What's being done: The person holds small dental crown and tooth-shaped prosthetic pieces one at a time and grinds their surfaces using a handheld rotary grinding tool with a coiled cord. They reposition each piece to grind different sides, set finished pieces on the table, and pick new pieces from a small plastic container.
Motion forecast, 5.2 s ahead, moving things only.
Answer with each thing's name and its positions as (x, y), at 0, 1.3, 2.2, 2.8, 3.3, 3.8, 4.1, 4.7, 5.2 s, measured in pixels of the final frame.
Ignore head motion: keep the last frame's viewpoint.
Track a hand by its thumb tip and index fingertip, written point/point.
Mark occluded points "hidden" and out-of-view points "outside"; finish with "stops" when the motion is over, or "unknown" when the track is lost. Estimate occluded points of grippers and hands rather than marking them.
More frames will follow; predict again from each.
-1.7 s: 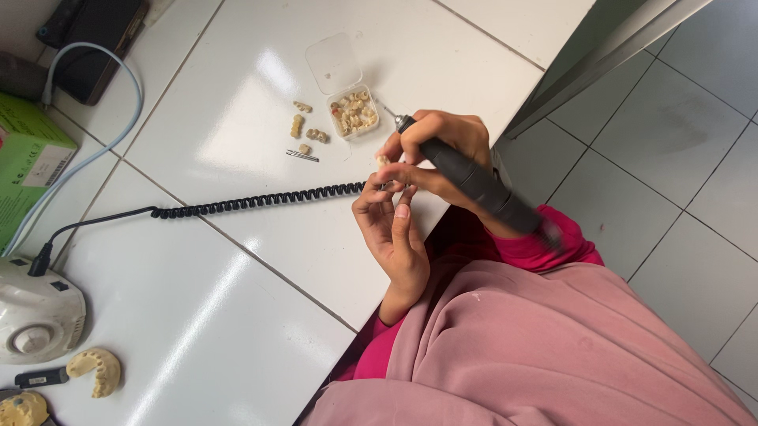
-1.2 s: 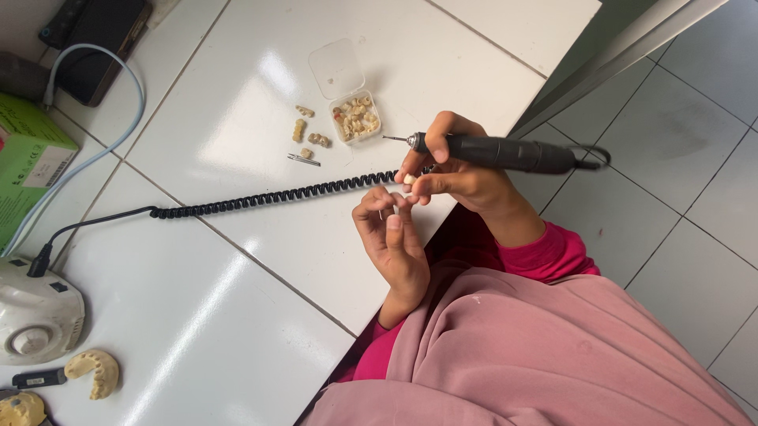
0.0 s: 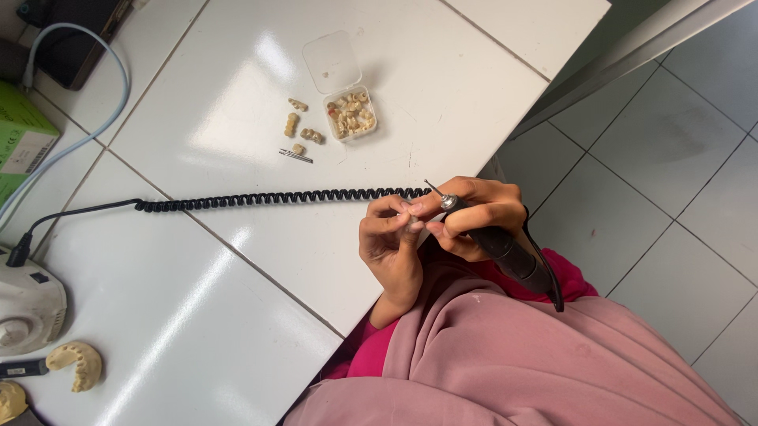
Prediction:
black rotary grinding handpiece with coiled cord: (497, 244) (500, 187) (471, 197) (463, 192) (463, 198) (459, 213) (458, 212) (460, 206) (479, 198)
ivory tooth-shaped prosthetic piece: hidden hidden hidden hidden hidden hidden hidden (346, 100) (390, 158)
left hand: (419, 221)/(405, 222) (372, 231)/(369, 223) (337, 118)/(332, 109) (343, 101)/(344, 82) (353, 115)/(350, 88) (349, 127)/(352, 119) (364, 128)/(355, 109) (353, 108)/(345, 95) (379, 164)/(371, 150)
right hand: (429, 220)/(446, 224) (452, 194)/(436, 179) (422, 192)/(415, 175) (413, 186)/(412, 166) (409, 183)/(410, 164) (409, 191)/(413, 171) (407, 191)/(412, 171) (411, 187)/(410, 167) (410, 166)/(450, 147)

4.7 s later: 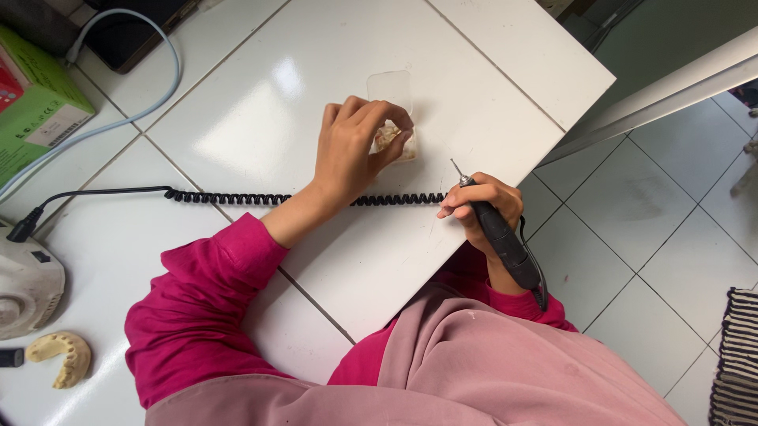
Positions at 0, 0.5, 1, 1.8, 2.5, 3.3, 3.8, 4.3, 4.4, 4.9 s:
black rotary grinding handpiece with coiled cord: (501, 234) (517, 229) (503, 231) (501, 237) (492, 234) (506, 238) (519, 237) (520, 229) (518, 233) (504, 257)
ivory tooth-shaped prosthetic piece: (400, 130) (441, 185) (439, 195) (433, 203) (425, 204) (445, 206) (426, 197) (434, 202) stops
left hand: (405, 138)/(402, 126) (434, 189)/(429, 176) (436, 207)/(439, 184) (437, 213)/(425, 194) (436, 208)/(415, 194) (440, 214)/(438, 197) (425, 207)/(417, 192) (429, 210)/(431, 196) stops
right hand: (459, 213)/(453, 195) (458, 194)/(493, 182) (448, 196)/(486, 187) (451, 206)/(479, 197) (429, 214)/(465, 194) (452, 212)/(488, 200) (526, 230)/(480, 217) (502, 212)/(485, 205) (493, 216)/(485, 203) (459, 230)/(474, 221)

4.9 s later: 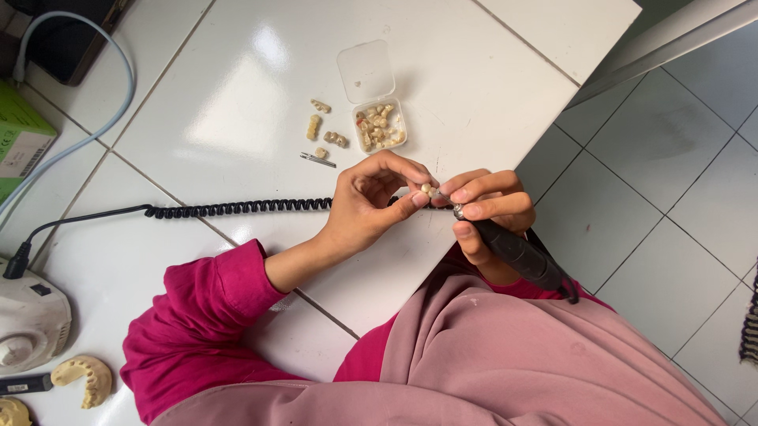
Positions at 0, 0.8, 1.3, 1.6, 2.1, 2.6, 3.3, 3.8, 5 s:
left hand: (421, 198)/(421, 182) (417, 194)/(418, 178) (418, 187)/(426, 170) (417, 182)/(422, 168) (420, 186)/(426, 160) stops
right hand: (456, 219)/(472, 208) (457, 211)/(470, 202) (457, 202)/(469, 193) (459, 201)/(469, 189) (461, 199)/(471, 187) (466, 197)/(474, 187) (462, 197)/(472, 187) (457, 197)/(469, 186) (464, 195)/(476, 186)

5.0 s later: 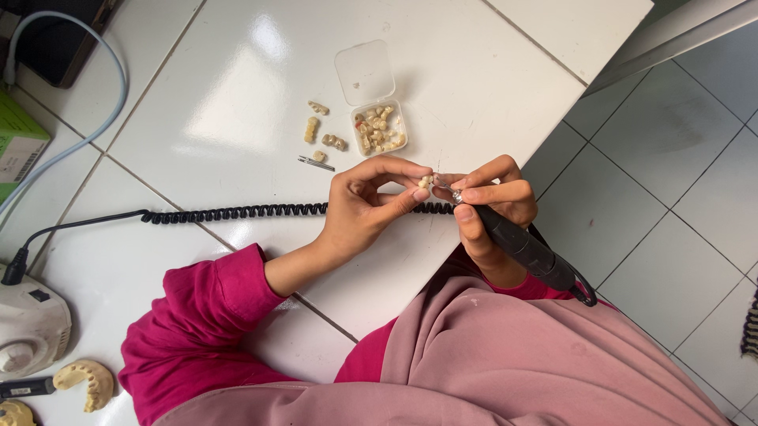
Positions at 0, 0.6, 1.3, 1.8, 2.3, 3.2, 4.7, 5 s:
black rotary grinding handpiece with coiled cord: (515, 240) (514, 240) (515, 239) (494, 229) (504, 205) (514, 224) (497, 164) (535, 199)
ivory tooth-shaped prosthetic piece: (426, 182) (423, 182) (425, 185) (454, 266) hidden hidden hidden hidden
left hand: (420, 193)/(425, 170) (417, 191)/(423, 171) (418, 194)/(423, 172) (399, 165)/(399, 153) (384, 149)/(396, 145) (333, 133)/(348, 126) (358, 158)/(383, 156) (366, 159)/(374, 156)
right hand: (462, 200)/(474, 191) (455, 199)/(467, 191) (460, 202)/(469, 192) (447, 182)/(455, 166) (476, 174)/(465, 143) (496, 185)/(472, 157) (469, 144)/(421, 145) (519, 171)/(455, 178)

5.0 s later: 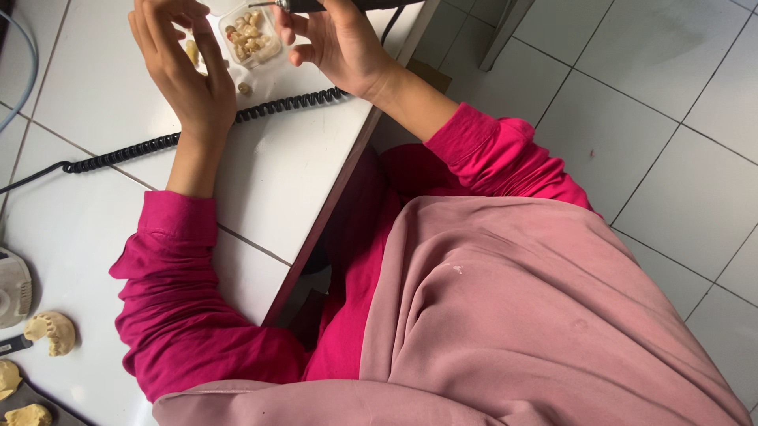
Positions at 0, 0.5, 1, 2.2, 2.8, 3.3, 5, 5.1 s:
black rotary grinding handpiece with coiled cord: (349, 1) (349, 19) (364, 24) outside outside outside outside outside
left hand: (199, 19)/(199, 10) (205, 33)/(211, 21) (218, 58)/(221, 42) (260, 60)/outside (287, 49)/outside (298, 59)/(283, 13) (299, 55)/outside (297, 55)/outside
right hand: outside outside/(262, 21) (287, 11)/(275, 45) outside outside outside outside unknown

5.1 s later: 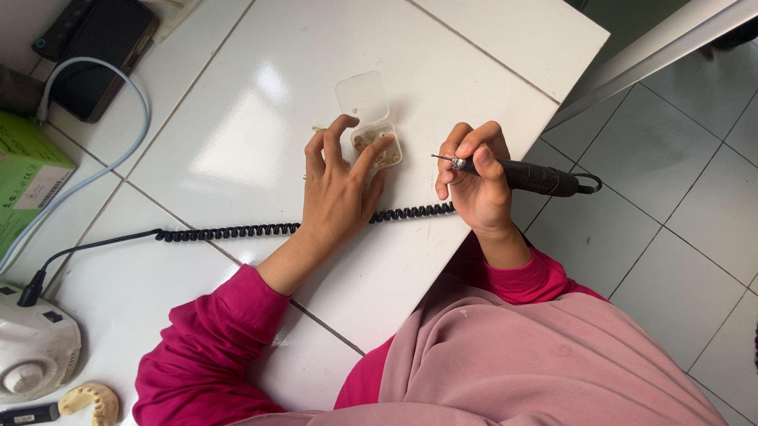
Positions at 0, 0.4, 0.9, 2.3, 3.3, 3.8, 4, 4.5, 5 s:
black rotary grinding handpiece with coiled cord: (517, 174) (517, 173) (515, 174) (488, 204) (489, 207) (487, 206) (489, 200) (493, 193) (501, 195)
ivory dental bridge piece with hollows: hidden hidden hidden (419, 186) (421, 189) (408, 176) (353, 122) hidden hidden
left hand: (378, 177)/(387, 142) (376, 163)/(382, 146) (387, 149)/(381, 140) (414, 194)/(412, 181) (419, 206)/(408, 189) (407, 190)/(395, 172) (367, 136)/(350, 119) (376, 145)/(373, 138) (360, 150)/(366, 142)

